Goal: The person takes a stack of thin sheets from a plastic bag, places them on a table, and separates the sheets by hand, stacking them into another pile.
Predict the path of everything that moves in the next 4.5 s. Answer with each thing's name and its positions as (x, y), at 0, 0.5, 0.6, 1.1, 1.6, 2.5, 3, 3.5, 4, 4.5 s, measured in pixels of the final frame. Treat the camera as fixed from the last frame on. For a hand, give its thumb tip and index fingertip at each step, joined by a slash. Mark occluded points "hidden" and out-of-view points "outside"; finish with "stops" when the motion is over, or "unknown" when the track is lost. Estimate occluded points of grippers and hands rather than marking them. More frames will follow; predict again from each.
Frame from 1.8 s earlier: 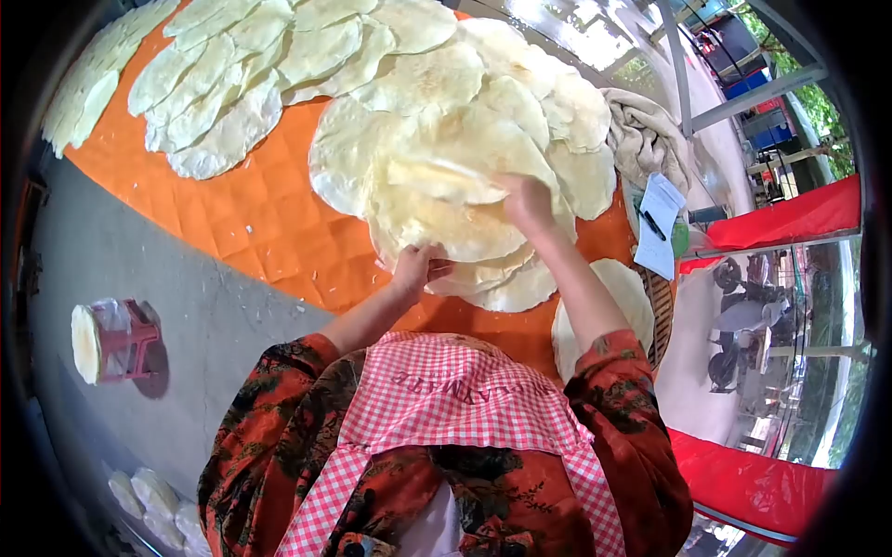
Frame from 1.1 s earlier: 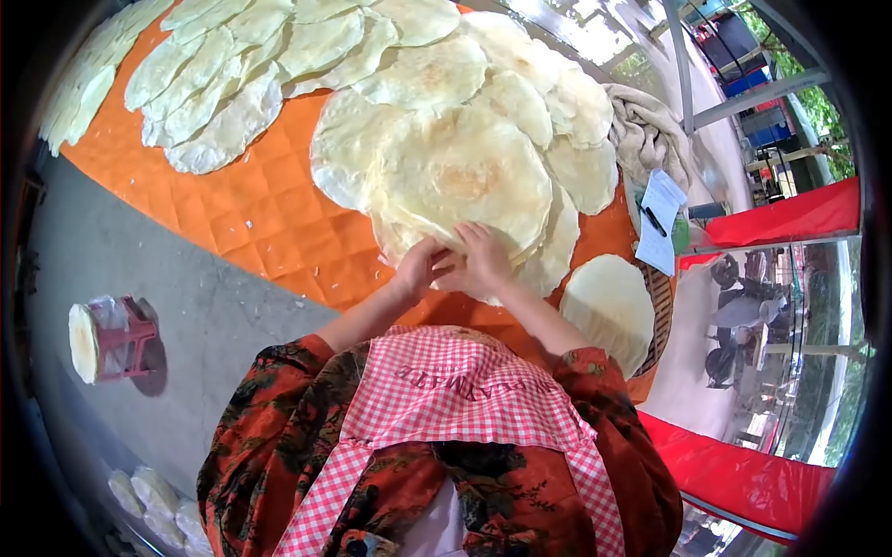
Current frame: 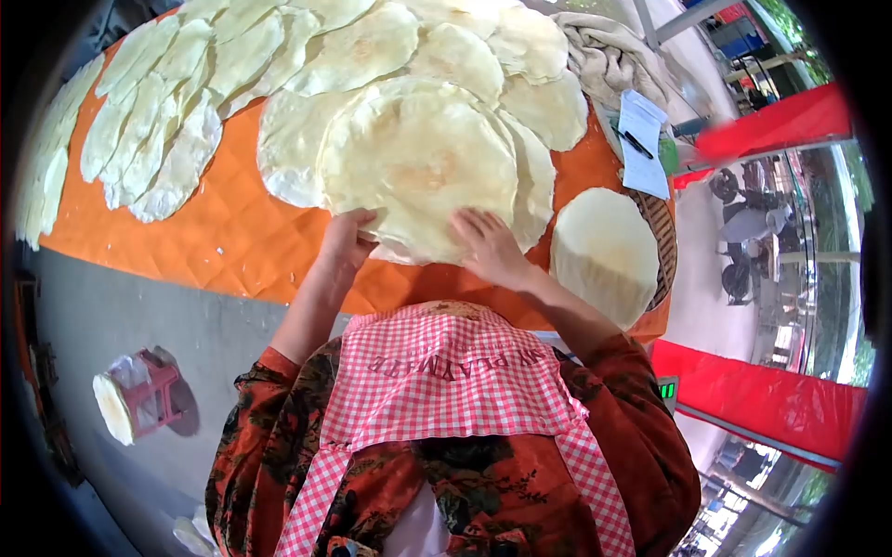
stack of thin round sheets: (421, 170) (445, 158) (443, 193) (563, 203) (609, 271) (606, 252) stops
stack of thin round sheets: hidden hidden hidden hidden (484, 189) (433, 177) (411, 170) (421, 170) (412, 175) (404, 178)
left hand: (366, 203)/(370, 197) (358, 210)/(368, 202) (369, 223)/(375, 213) (453, 218)/(461, 202) (566, 256)/(564, 245) (388, 261)/(382, 253) (384, 238)/(385, 230) (388, 237)/(386, 232) (371, 241)/(368, 234) (366, 253)/(366, 247)
right hand: (461, 246)/(456, 210) (542, 147)/(536, 132) (524, 191)/(518, 181) (642, 234)/(653, 211) (629, 314)/(630, 308) (462, 251)/(461, 223) (444, 238)/(434, 211) (457, 196)/(449, 190) (467, 134)/(462, 140) outside

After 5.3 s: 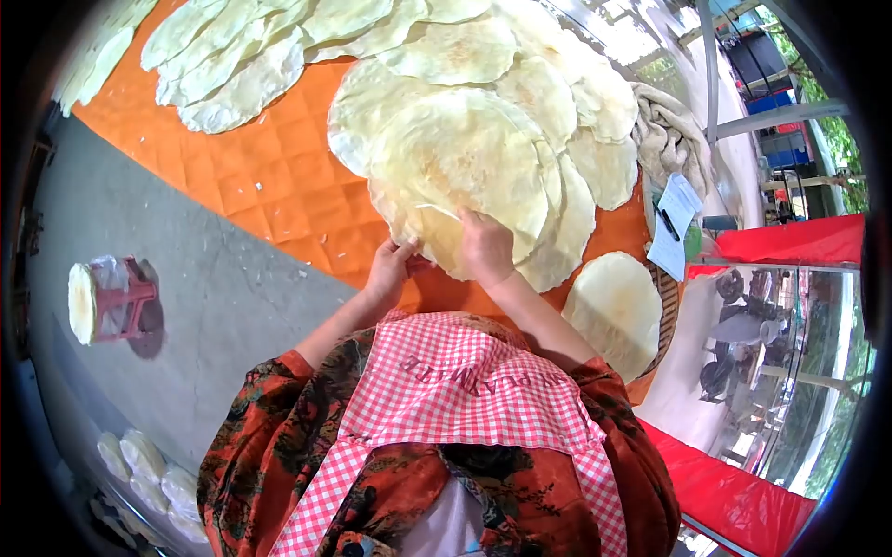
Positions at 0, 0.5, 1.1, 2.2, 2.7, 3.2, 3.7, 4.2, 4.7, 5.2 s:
stack of thin round sheets: (459, 181) (471, 184) (475, 180) (474, 178) stops
left hand: (414, 237)/(423, 234) (407, 239)/(410, 234) (407, 223)/(417, 218) (429, 227)/(428, 224) (428, 239)/(435, 234) (409, 224)/(406, 215) (406, 209)/(422, 210) (403, 200)/(420, 198) (433, 210)/(421, 198) (425, 213)/(426, 208)
right hand: (463, 230)/(459, 216) (554, 138)/(545, 138) (490, 219)/(483, 213) (609, 77)/(607, 75) (473, 225)/(470, 220) (560, 149)/(554, 147) (487, 212)/(478, 205) (462, 219)/(462, 208) (448, 229)/(461, 199) (579, 122)/(565, 118)

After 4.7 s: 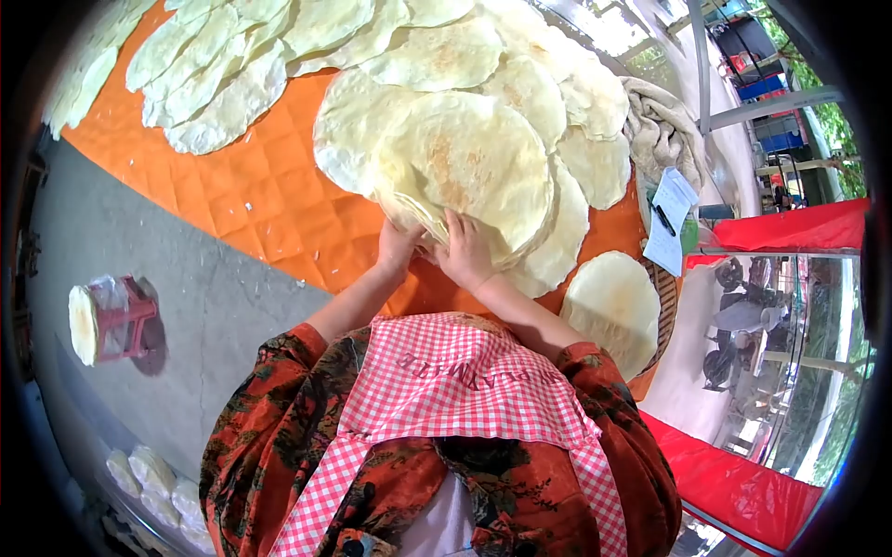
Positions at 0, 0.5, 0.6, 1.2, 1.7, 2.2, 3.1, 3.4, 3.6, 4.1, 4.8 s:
stack of thin round sheets: (464, 178) (464, 180) (475, 164) (466, 180) (473, 182) (474, 182) (468, 178) stops
left hand: (423, 223)/(410, 210) (416, 225)/(416, 220) (414, 225)/(418, 219) (417, 223)/(423, 217) (391, 217)/(382, 203) (397, 209)/(409, 205) (407, 218)/(411, 212) (403, 229)/(416, 221) (411, 228)/(419, 219) (407, 223)/(421, 217) (420, 230)/(413, 216)
right hand: (438, 241)/(450, 211) (566, 130)/(551, 125) (508, 177)/(498, 178) (483, 198)/(484, 195) (478, 229)/(465, 218) (475, 228)/(470, 215) (529, 169)/(520, 167) (447, 239)/(447, 223) (452, 234)/(451, 221) (456, 226)/(456, 217) (438, 247)/(452, 212)

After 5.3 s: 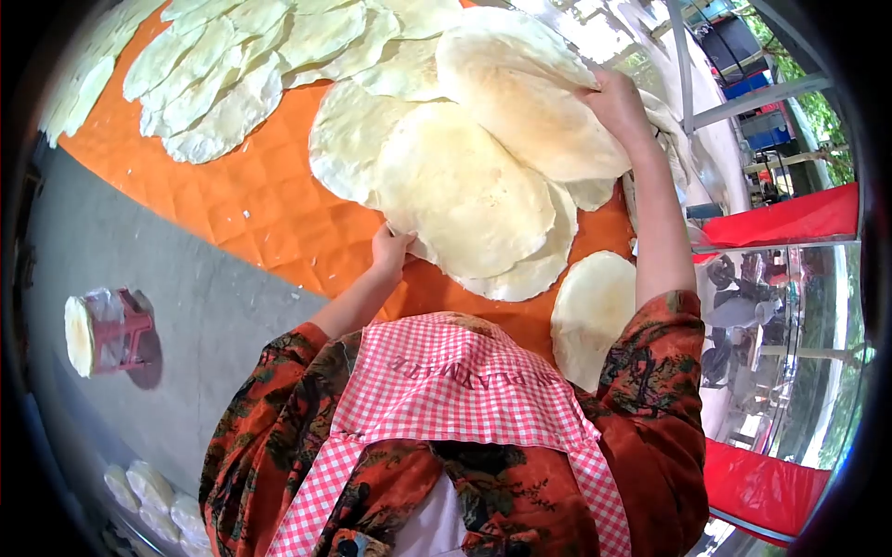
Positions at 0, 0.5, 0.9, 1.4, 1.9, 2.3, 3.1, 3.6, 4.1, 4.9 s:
stack of thin round sheets: (467, 184) (463, 185) (475, 149) (460, 190) (452, 196) (468, 191) (449, 227) (457, 230) (455, 227) (441, 219)
left hand: (414, 232)/(409, 223) (413, 233)/(410, 225) (410, 234)/(409, 226) (411, 246)/(418, 229) (412, 253)/(408, 227) (418, 232)/(419, 220) (378, 231)/(378, 223) (376, 229)/(374, 222) (371, 215)/(376, 210) (351, 217)/(359, 213)
right hand: (571, 98)/(569, 89) (521, 139)/(524, 137) (492, 194)/(481, 187) (443, 267)/(441, 241) (518, 206)/(536, 188) (493, 272)/(498, 242) (532, 217)/(519, 218) (534, 249)/(523, 243) (521, 251)/(510, 245) (499, 254)/(501, 239)

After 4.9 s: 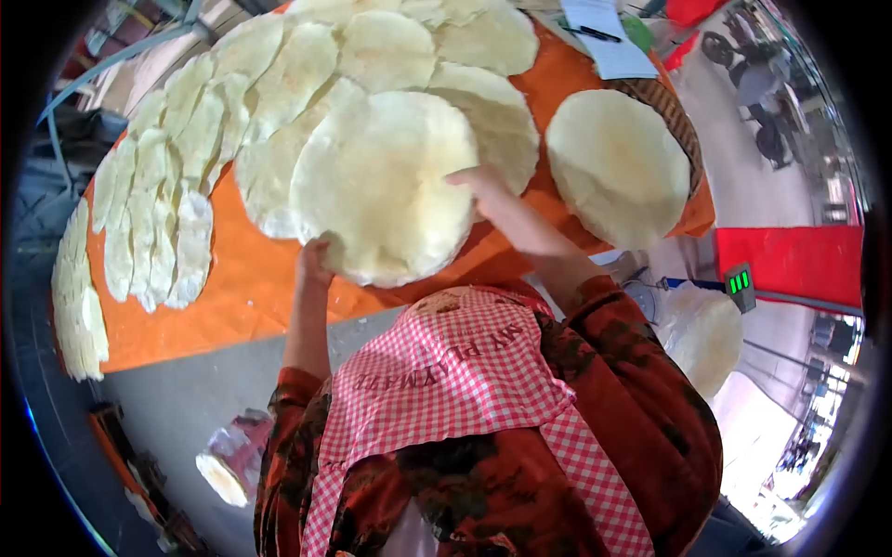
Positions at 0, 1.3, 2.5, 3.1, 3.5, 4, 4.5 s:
stack of thin round sheets: (383, 188) (630, 166) (612, 130) stops
thin round sheet bundle: (272, 174) hidden (313, 163) (406, 138) (434, 137) (304, 16) (259, 72)
left hand: (321, 242)/(328, 233) (577, 169)/(565, 153) (298, 253)/(292, 254) (291, 254)/(284, 254) (292, 254)/(285, 254) (289, 256)/(281, 256) (248, 222)/(242, 219)
right hand: (444, 181)/(444, 164) (670, 223)/(666, 212) (392, 139)/(396, 135) (470, 112)/(475, 103) (498, 99)/(496, 92) outside (296, 42)/(302, 34)

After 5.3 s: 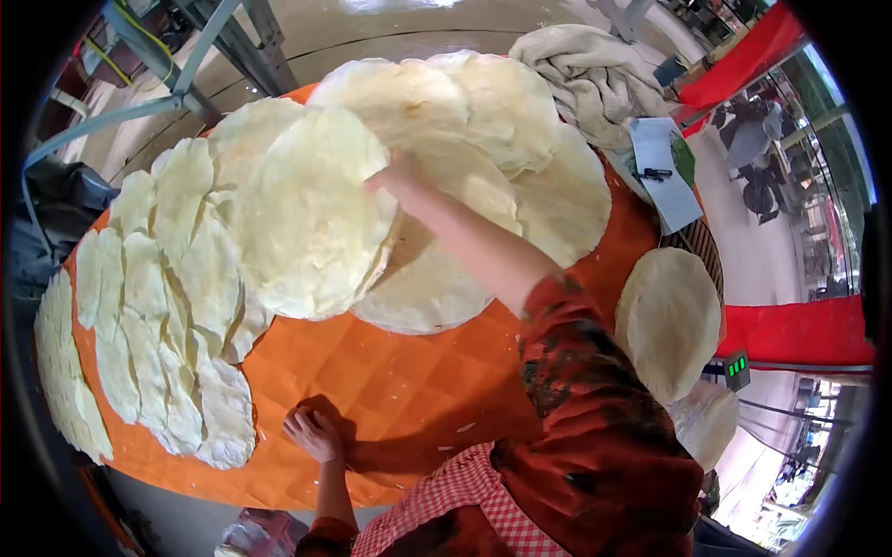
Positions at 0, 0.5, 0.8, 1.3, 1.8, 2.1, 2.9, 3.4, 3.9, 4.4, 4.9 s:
thin round sheet bundle: (314, 212) (414, 207) (414, 205) (412, 202) (413, 203) (410, 193) (421, 145) (414, 221) (397, 362) (393, 390) (393, 390)
thin round sheet bundle: (254, 136) (254, 136) (254, 136) (254, 136) (254, 136) (254, 136) (254, 136) (254, 136) (254, 136) (260, 159) (381, 125)
left hand: (315, 414)/(309, 412) (315, 413)/(308, 411) (314, 413)/(306, 410) (311, 418)/(304, 415) (309, 420)/(300, 417) (307, 422)/(299, 419) (356, 335)/(342, 324) (355, 313)/(373, 300) (278, 386)/(285, 385) (294, 390)/(289, 387) (297, 383)/(293, 382)
right hand: (373, 183)/(374, 168) (492, 189)/(510, 175) (492, 186)/(508, 175) (412, 278)/(397, 257) (382, 307)/(356, 278) (362, 279)/(350, 251) (436, 253)/(429, 252) (416, 320)/(409, 306) (404, 466)/(398, 461) (289, 157)/(298, 152) (448, 116)/(462, 106)

